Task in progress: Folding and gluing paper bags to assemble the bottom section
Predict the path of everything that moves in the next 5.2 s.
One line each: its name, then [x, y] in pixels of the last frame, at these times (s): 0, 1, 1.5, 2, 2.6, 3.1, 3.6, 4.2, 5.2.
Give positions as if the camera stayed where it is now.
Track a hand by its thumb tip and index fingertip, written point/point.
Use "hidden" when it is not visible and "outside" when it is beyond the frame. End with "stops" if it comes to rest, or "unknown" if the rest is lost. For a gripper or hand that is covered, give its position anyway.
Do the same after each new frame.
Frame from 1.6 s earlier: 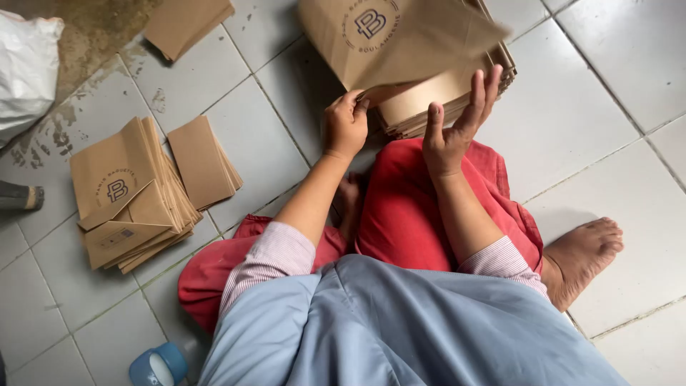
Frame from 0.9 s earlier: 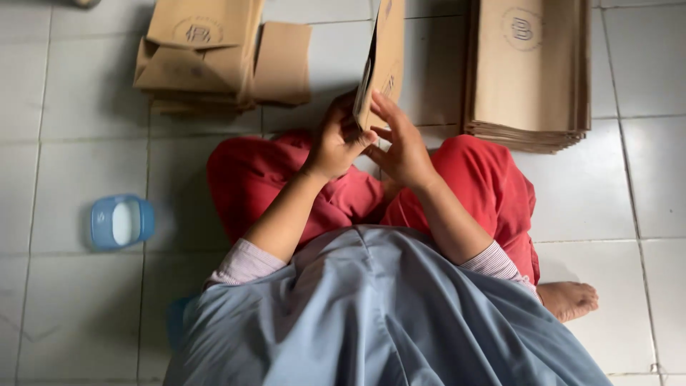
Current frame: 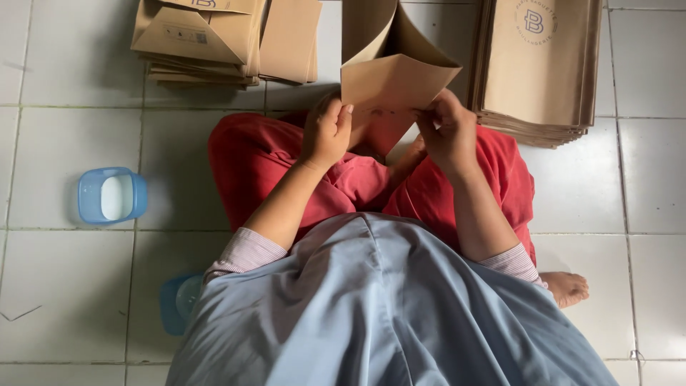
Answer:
brown paper bag with logo: [392, 75] [403, 79] [416, 81] [423, 105] [416, 71] [411, 65] [405, 61] [398, 63] [398, 65]
left hand: [350, 105]/[344, 115] [403, 142]/[413, 127] [442, 134]/[448, 123] [404, 139]/[426, 32] [377, 94]/[373, 41] [376, 71]/[401, 59] [383, 120]/[398, 48] [376, 110]/[389, 76] [368, 101]/[373, 85]
right hand: [418, 111]/[423, 105] [390, 54]/[386, 63] [376, 48]/[391, 121] [382, 78]/[404, 108] [461, 93]/[456, 80] [440, 70]/[423, 41] [410, 106]/[410, 81] [407, 103]/[407, 80] [435, 98]/[433, 75]

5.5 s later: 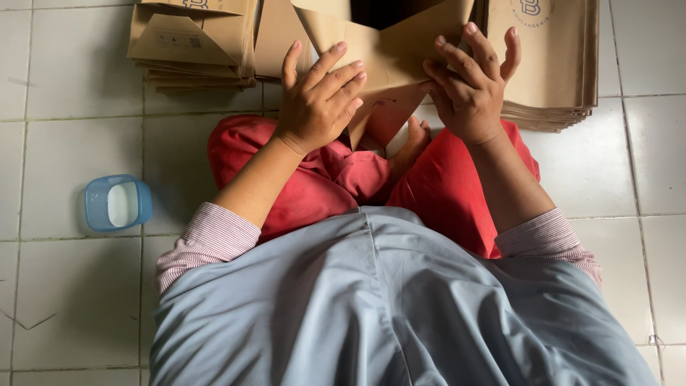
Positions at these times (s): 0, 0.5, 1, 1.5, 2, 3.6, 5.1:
brown paper bag with logo: [388, 56] [387, 55] [393, 52] [390, 51] [392, 63] [373, 61] [367, 51]
left hand: [360, 95]/[363, 81] [365, 89]/[362, 82] [373, 96]/[362, 77] [367, 92]/[361, 83] [362, 89]/[358, 91] [337, 69]/[346, 76] [372, 85]/[373, 63]
right hand: [427, 77]/[424, 64] [430, 72]/[419, 78] [408, 77]/[409, 79] [389, 83]/[389, 84] [415, 106]/[442, 60] unknown

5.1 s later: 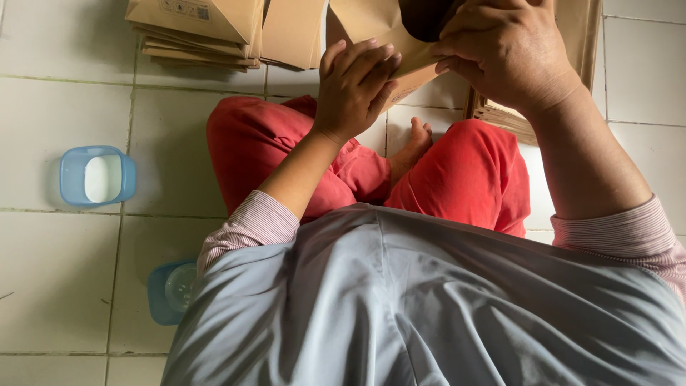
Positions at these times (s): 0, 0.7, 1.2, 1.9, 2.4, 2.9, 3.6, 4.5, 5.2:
brown paper bag with logo: [397, 45] [404, 33] [417, 58] [427, 50] [451, 32] [441, 29] [475, 32] [453, 53] [450, 47]
left hand: [396, 80]/[399, 58] [399, 87]/[406, 84] [403, 80]/[410, 65] [361, 61]/[378, 45] [455, 69]/[463, 29] [445, 68]/[438, 65] outside [431, 135]/[459, 129] [431, 117]/[451, 114]
right hand: [436, 56]/[435, 48] [399, 62]/[408, 65] [460, 40]/[476, 35] [554, 11]/outside [501, 55]/[533, 4] [477, 72]/[502, 7] [535, 56]/[523, 50] [443, 46]/[430, 58] [426, 37]/[400, 97]

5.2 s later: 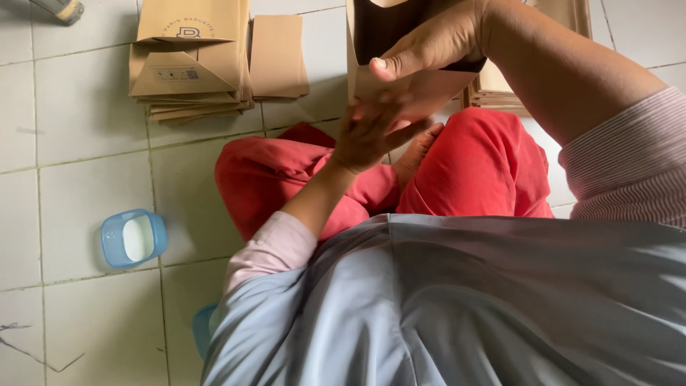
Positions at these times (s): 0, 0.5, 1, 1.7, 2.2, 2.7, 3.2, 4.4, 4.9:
brown paper bag with logo: [407, 62] [403, 69] [390, 69] [410, 67] [395, 59] [388, 73] [387, 71] [382, 65] [369, 67]
left hand: [411, 127]/[427, 121] [374, 87]/[361, 63] [354, 86]/[329, 60] [397, 104]/[425, 53] [393, 111]/[382, 86] [376, 123]/[376, 67] [380, 119]/[376, 84] [374, 88]/[378, 80] [354, 84]/[362, 87]
right hand: [374, 66]/[371, 119] [415, 97]/[394, 93] [445, 94]/[426, 75] [450, 92]/[441, 65] [403, 111]/[394, 72] [407, 97]/[401, 76] [402, 105]/[395, 86] [413, 103]/[424, 92] [423, 78]/[426, 40]

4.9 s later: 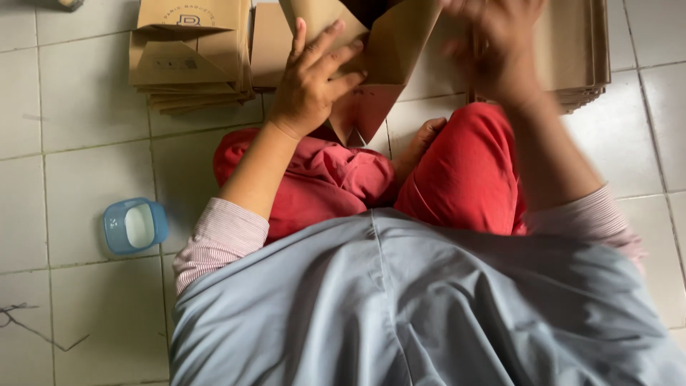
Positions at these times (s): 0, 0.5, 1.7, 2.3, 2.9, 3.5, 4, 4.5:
brown paper bag with logo: [370, 54] [353, 40] [378, 42] [382, 39] [381, 46] [394, 38] [392, 30] [401, 40]
left hand: [355, 71]/[363, 75] [384, 92]/[354, 37] [382, 91]/[374, 54] [388, 93]/[376, 56] [381, 91]/[370, 59] [384, 91]/[374, 59] [403, 85]/[399, 65] [403, 84]/[402, 58]

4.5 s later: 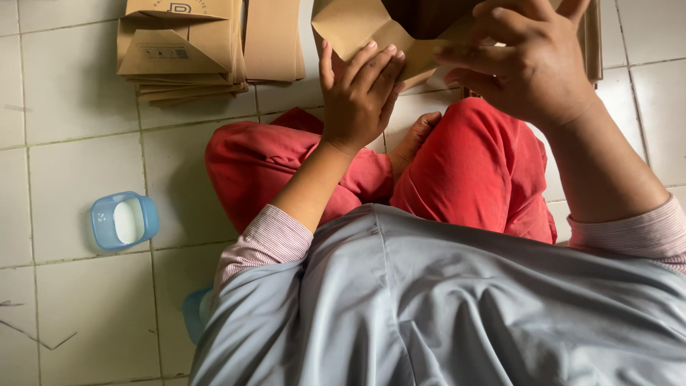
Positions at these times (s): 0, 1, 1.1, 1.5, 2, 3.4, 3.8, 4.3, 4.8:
brown paper bag with logo: [402, 38] [402, 35] [401, 34] [400, 33] [402, 30] [368, 34] stops
left hand: [403, 82]/[402, 56] [405, 85]/[406, 65] [404, 85]/[405, 65] [399, 89]/[405, 67] [401, 87]/[399, 61] [370, 58]/[369, 14] [386, 78]/[389, 26] [390, 81]/[389, 56] [387, 84]/[377, 70]
right hand: [444, 68]/[439, 51] [410, 69]/[417, 51] [402, 78]/[409, 49] [432, 61]/[436, 64] [566, 23]/[551, 24] [460, 46]/[463, 15] [403, 89]/[427, 40] [407, 83]/[404, 50] [405, 83]/[396, 69]

